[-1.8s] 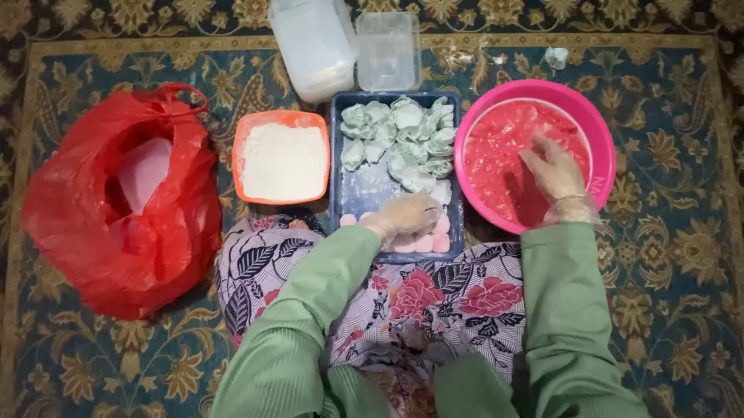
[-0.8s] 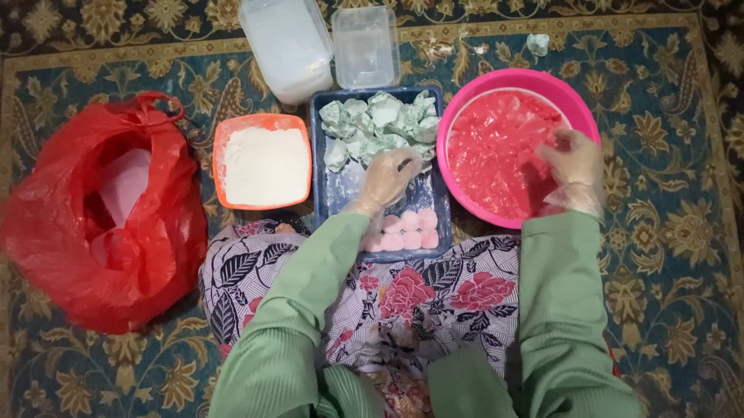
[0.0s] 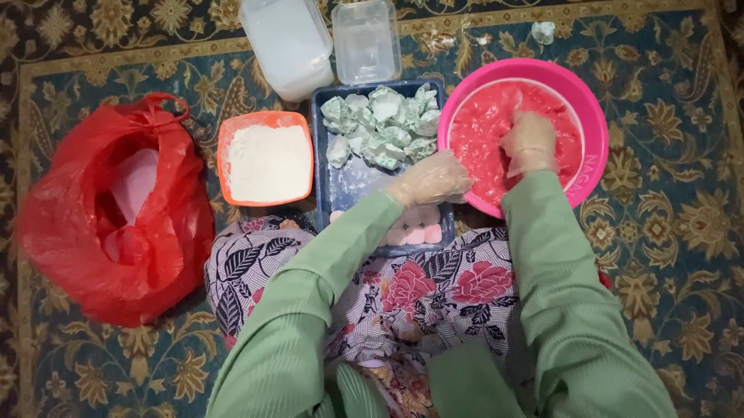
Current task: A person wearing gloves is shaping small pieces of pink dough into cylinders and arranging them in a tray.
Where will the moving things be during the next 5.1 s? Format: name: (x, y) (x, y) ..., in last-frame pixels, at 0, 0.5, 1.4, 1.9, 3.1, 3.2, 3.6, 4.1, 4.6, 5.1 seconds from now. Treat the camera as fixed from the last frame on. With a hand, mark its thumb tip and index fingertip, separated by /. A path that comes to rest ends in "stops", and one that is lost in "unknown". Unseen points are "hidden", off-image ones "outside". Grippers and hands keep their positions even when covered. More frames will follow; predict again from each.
small piece of pink dough: hidden hidden hidden (523, 136) (493, 133) (489, 131) (457, 133) (402, 164) (392, 170) (382, 175)
left hand: (465, 200)/(457, 192) (473, 192)/(466, 195) (468, 202)/(460, 190) (516, 166)/(510, 96) (501, 125)/(484, 115) (496, 125)/(492, 124) (453, 118)/(456, 121) (371, 138)/(401, 152) (341, 155)/(383, 147) (373, 162)/(394, 163)
right hand: (508, 146)/(511, 131) (501, 170)/(507, 153) (512, 168)/(517, 151) (509, 140)/(517, 137) (488, 136)/(485, 146) (488, 139)/(485, 148) (509, 120)/(530, 91) (450, 148)/(451, 117) (343, 237)/(348, 188) (377, 186)/(380, 157)

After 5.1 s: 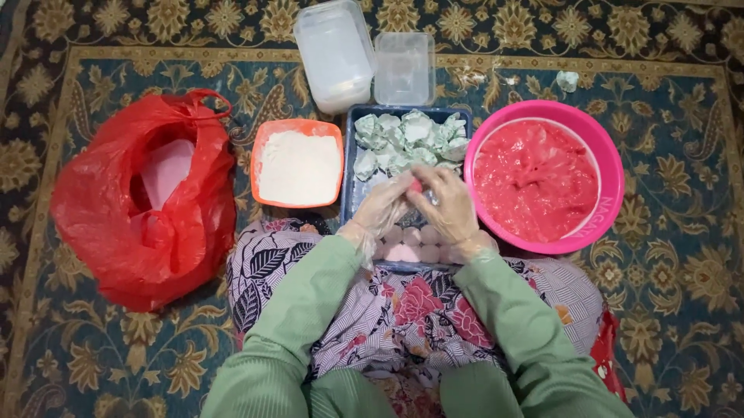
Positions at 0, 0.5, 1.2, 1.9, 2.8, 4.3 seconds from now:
small piece of pink dough: (415, 186) (422, 186) (423, 171) (415, 185) (420, 165) (420, 186)
left hand: (411, 172)/(430, 175) (412, 173)/(418, 185) (397, 152)/(411, 170) (427, 183)/(423, 183) (395, 154)/(402, 157) (423, 175)/(422, 180)
right hand: (406, 196)/(413, 170) (418, 185)/(427, 174) (451, 166)/(451, 152) (407, 197)/(414, 179) (447, 168)/(445, 158) (411, 194)/(418, 174)

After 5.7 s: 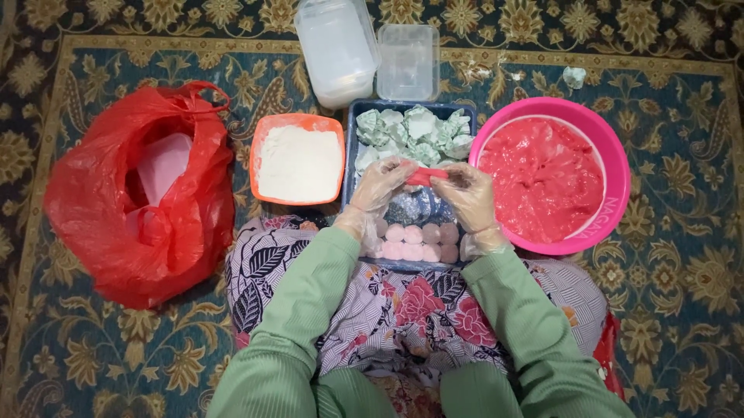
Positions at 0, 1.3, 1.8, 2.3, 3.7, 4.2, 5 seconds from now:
small piece of pink dough: (423, 176) (426, 174) (425, 178) (426, 185) stops
left hand: (414, 162)/(413, 167) (408, 162)/(403, 165) (398, 167)/(393, 165) (404, 179)/(406, 180) (427, 189)/(423, 189) (429, 187)/(422, 192) (422, 186)/(417, 184)
right hand: (428, 181)/(441, 168) (437, 176)/(451, 169) (456, 176)/(461, 175) (451, 179)/(454, 175) (429, 193)/(431, 172) (428, 192)/(431, 177) (434, 185)/(443, 180)

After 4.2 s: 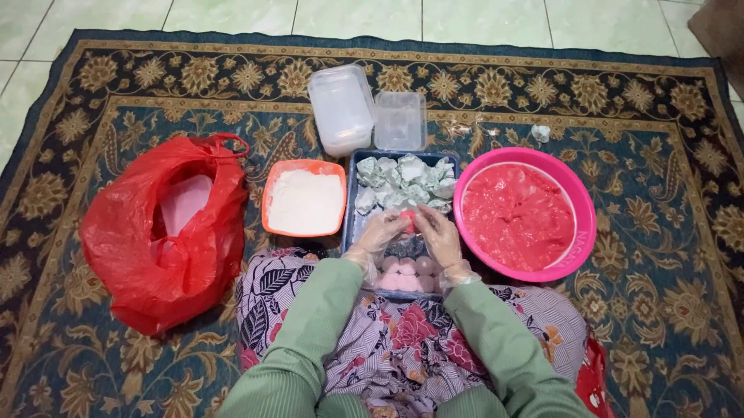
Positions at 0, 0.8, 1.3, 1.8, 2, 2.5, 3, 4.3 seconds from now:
small piece of pink dough: (409, 219) (411, 216) (413, 212) (413, 209) (414, 208) (418, 205) (421, 205) (417, 217)
left hand: (416, 213)/(412, 219) (411, 212)/(406, 212) (403, 207)/(399, 208) (398, 205)/(393, 206) (396, 204)/(392, 205) (393, 202)/(390, 203) (408, 214)/(407, 200) (419, 216)/(416, 217)
right hand: (415, 216)/(418, 205) (421, 212)/(429, 209) (429, 207)/(435, 204) (436, 203)/(440, 201) (438, 201)/(442, 199) (446, 198)/(448, 198) (444, 201)/(444, 198) (405, 221)/(412, 208)

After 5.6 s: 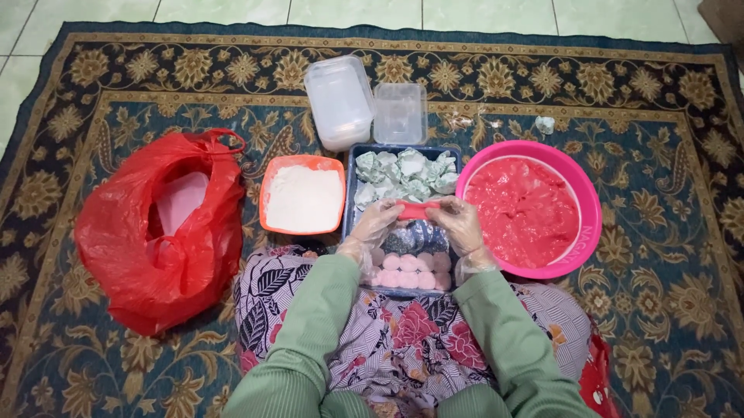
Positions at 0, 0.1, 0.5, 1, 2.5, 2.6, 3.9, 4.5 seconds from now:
small piece of pink dough: (415, 210) (415, 209) (417, 205) (418, 200) (416, 210) (417, 210) (421, 196) (418, 212)
left hand: (405, 204)/(406, 204) (402, 203)/(404, 203) (398, 199)/(397, 197) (390, 193)/(387, 190) (419, 213)/(410, 195) (418, 212)/(419, 205) (387, 199)/(388, 194) (401, 201)/(413, 207)
right hand: (423, 209)/(431, 200) (424, 206)/(431, 198) (434, 202)/(442, 195) (445, 195)/(454, 189) (409, 217)/(415, 203) (410, 216)/(418, 202) (454, 191)/(459, 188) (412, 216)/(417, 200)

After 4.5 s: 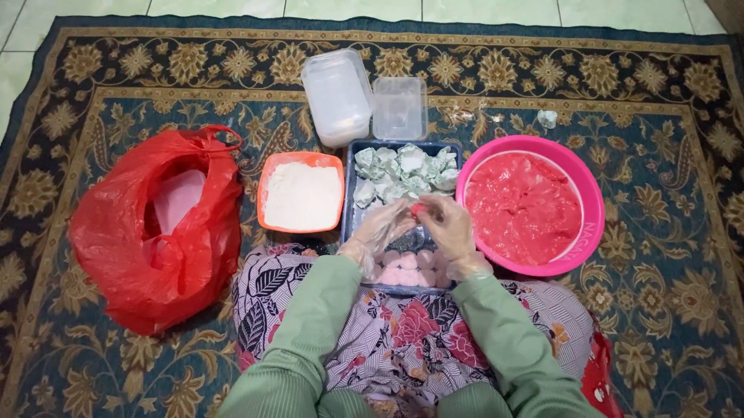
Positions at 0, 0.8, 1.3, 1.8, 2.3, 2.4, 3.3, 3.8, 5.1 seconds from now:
left hand: (401, 200)/(413, 205) (416, 204)/(413, 203) (409, 200)/(405, 202) (393, 190)/(391, 191) (402, 191)/(407, 195) (404, 198)/(410, 202) (417, 200)/(412, 204) (408, 195)/(404, 194) (410, 194)/(415, 195)
right hand: (412, 214)/(417, 198) (412, 213)/(417, 196) (420, 210)/(427, 199) (432, 196)/(439, 190) (440, 198)/(447, 174) (431, 205)/(435, 181) (405, 211)/(410, 195) (418, 202)/(419, 193) (404, 210)/(424, 181)

